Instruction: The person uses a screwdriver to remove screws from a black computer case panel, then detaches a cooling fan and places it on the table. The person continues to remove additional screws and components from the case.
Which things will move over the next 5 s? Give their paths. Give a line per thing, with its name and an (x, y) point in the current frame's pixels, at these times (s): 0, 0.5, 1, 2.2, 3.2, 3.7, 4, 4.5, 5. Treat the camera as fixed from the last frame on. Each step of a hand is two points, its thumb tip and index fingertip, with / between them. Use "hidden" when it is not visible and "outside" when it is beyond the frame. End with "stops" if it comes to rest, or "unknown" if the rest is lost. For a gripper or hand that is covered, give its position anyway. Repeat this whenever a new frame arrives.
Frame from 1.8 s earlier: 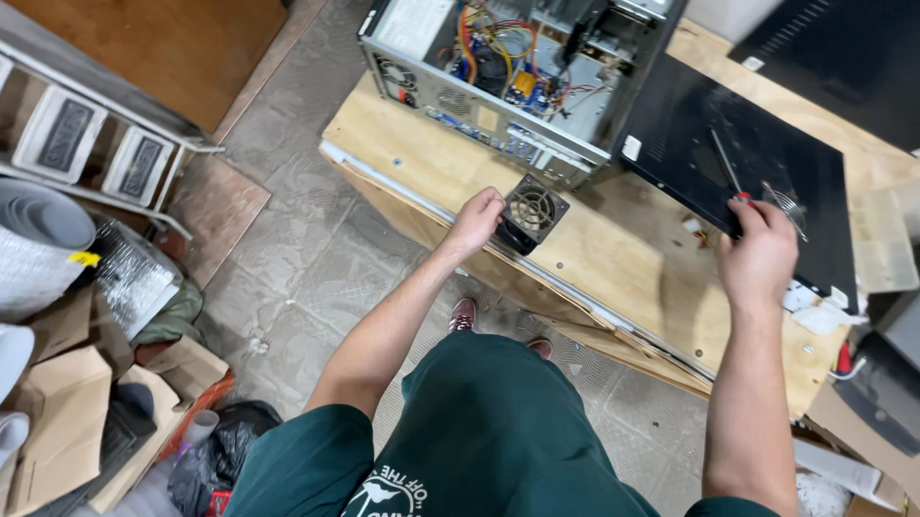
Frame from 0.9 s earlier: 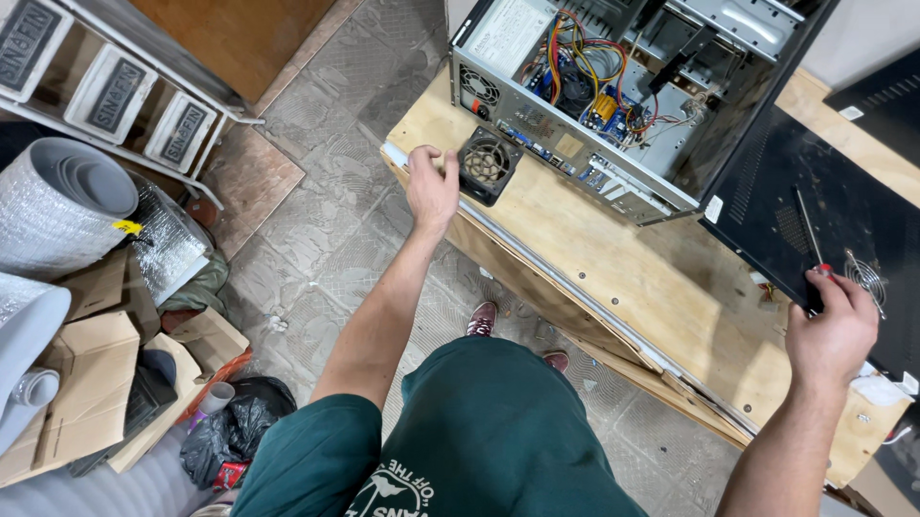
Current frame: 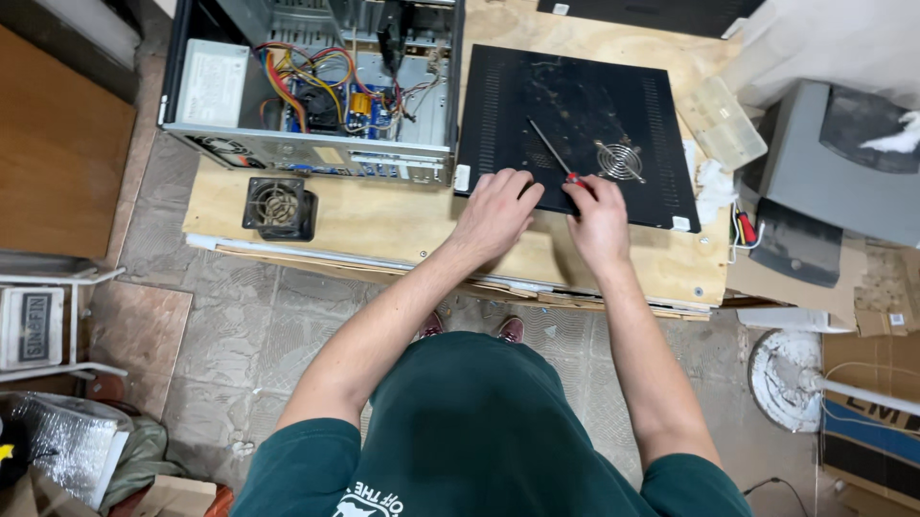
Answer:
red-handled screwdriver: (561, 162) (556, 193) (654, 178) (707, 154) (701, 150) stops
left hand: (531, 218)/(539, 192) (534, 238)/(540, 231) (610, 231)/(602, 194) (628, 234)/(625, 183) stops
right hand: (576, 208)/(568, 186) (552, 244)/(563, 216) (660, 205)/(671, 192) (730, 137)/(734, 144) (722, 125)/(729, 133) (725, 114)/(731, 121) stops

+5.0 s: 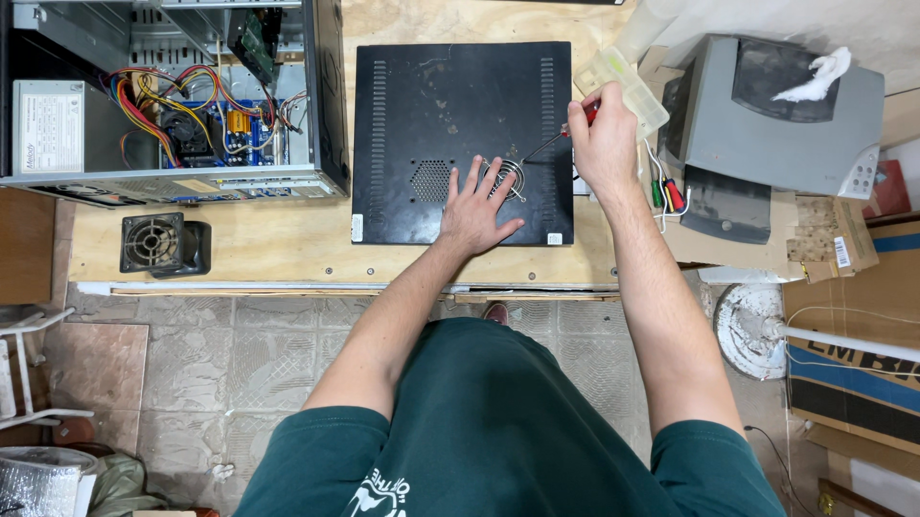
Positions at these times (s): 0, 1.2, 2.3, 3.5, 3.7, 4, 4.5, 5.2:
red-handled screwdriver: (563, 131) (562, 129) (553, 132) (550, 140) (547, 138) (542, 140) (545, 135) (564, 139)
right hand: (576, 101)/(585, 107) (574, 98)/(582, 103) (558, 129)/(574, 126) (546, 92)/(564, 125) (532, 94)/(555, 131) (513, 117)/(537, 126) (548, 138)/(556, 135) (565, 136)/(579, 134)

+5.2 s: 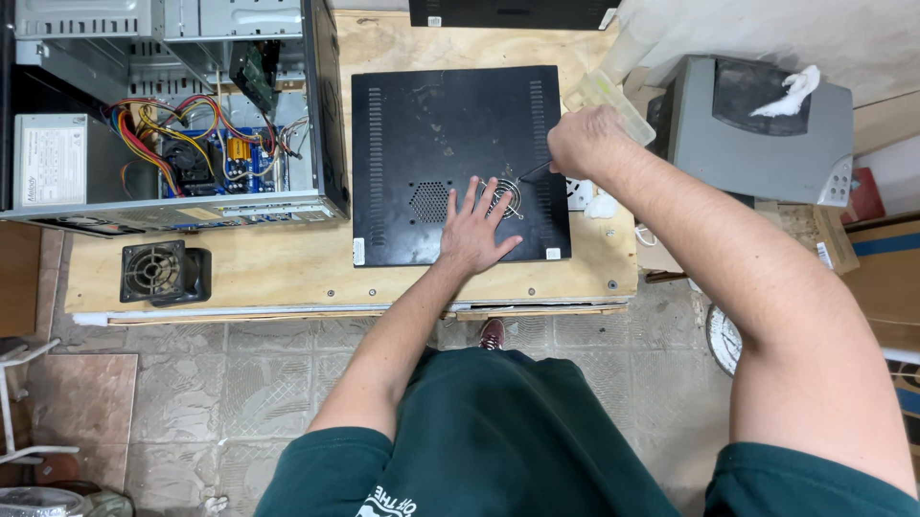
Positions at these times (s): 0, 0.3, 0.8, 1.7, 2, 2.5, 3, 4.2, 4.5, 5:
red-handled screwdriver: (553, 159) (541, 163) (542, 157) (546, 151) (559, 164) (538, 148) (557, 156) (534, 161) (540, 151) (538, 154)
right hand: (554, 157)/(568, 154) (557, 151)/(564, 159) (519, 146)/(534, 139) (533, 101)/(555, 128) (598, 118)/(595, 124) (516, 103)/(543, 128) (568, 124)/(565, 127) (524, 114)/(548, 147) (545, 103)/(573, 133) (547, 157)/(545, 155)

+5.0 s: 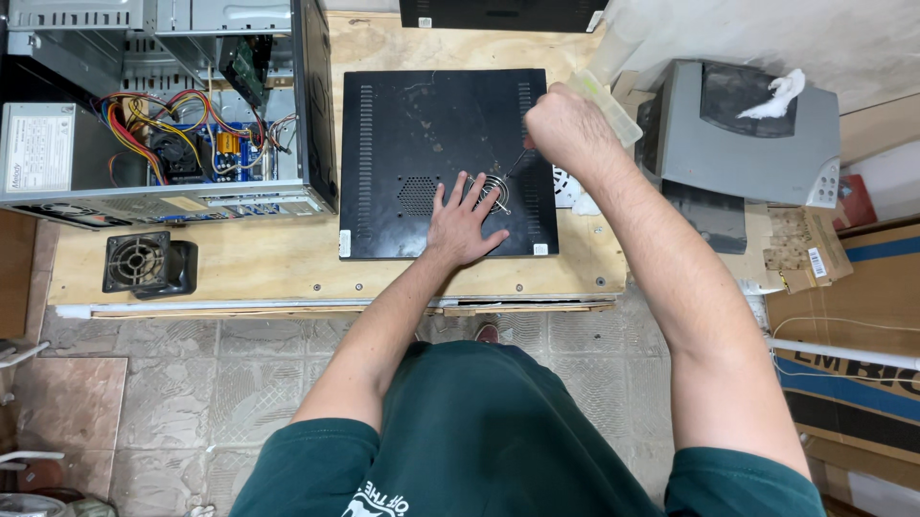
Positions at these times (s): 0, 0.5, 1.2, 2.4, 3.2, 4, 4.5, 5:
red-handled screwdriver: (529, 144) (526, 140) (525, 145) (533, 132) (540, 127) (539, 134) (537, 147) (520, 161)
right hand: (538, 146)/(536, 145) (526, 137)/(544, 136) (550, 132)/(530, 127) (519, 131)/(520, 106) (521, 112)/(524, 100) (534, 123)/(525, 97) (547, 153)/(534, 143) (537, 183)/(549, 186)

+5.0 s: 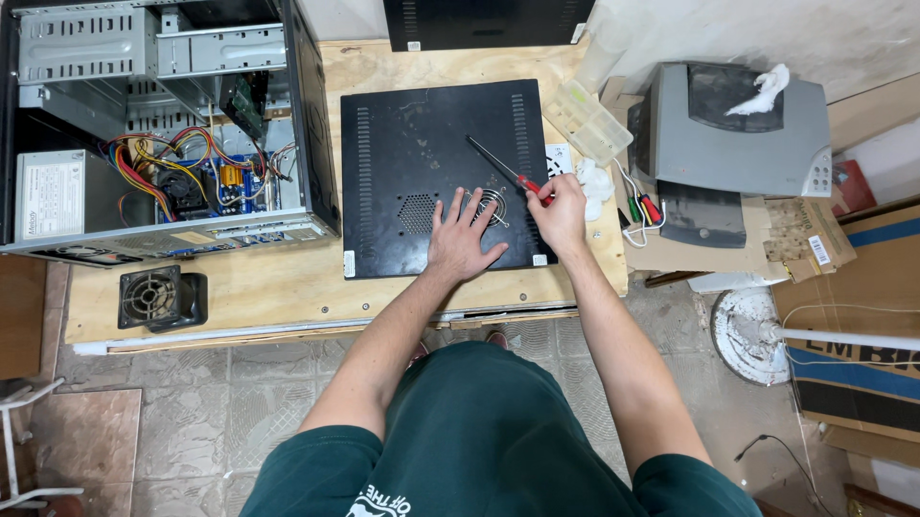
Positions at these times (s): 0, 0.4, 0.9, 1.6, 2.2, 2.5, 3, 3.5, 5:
small metal screw: hidden hidden (503, 189) (557, 200) (618, 245) (613, 247) (563, 226) (600, 248) (595, 241)
right hand: (531, 192)/(543, 194) (518, 199)/(524, 190) (504, 190)/(504, 188) (543, 195)/(540, 188) (608, 244)/(604, 239) (607, 248)/(608, 241) (562, 239)/(564, 222) (585, 244)/(588, 241) (598, 247)/(600, 242)

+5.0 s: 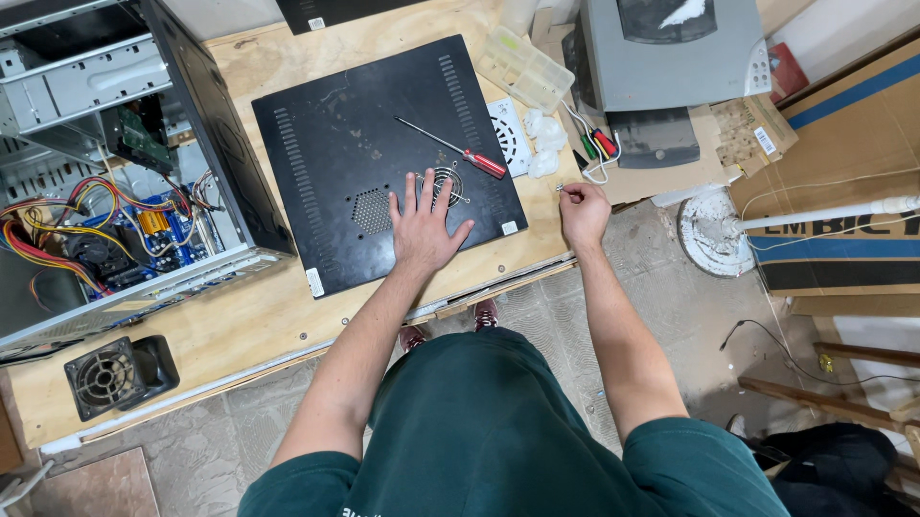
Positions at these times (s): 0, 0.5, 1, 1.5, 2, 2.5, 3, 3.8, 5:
red-handled screwdriver: (457, 149) (457, 149) (453, 145) (436, 137) (435, 141) (431, 142) (429, 140) (424, 131) (415, 116)
right hand: (564, 193)/(566, 188) (564, 189)/(566, 183) (486, 176)/(490, 154) (443, 121)/(448, 113) (429, 111)/(446, 112) (425, 111)/(440, 111) (422, 113)/(439, 113) (408, 116)/(414, 96) (405, 130)/(409, 116)

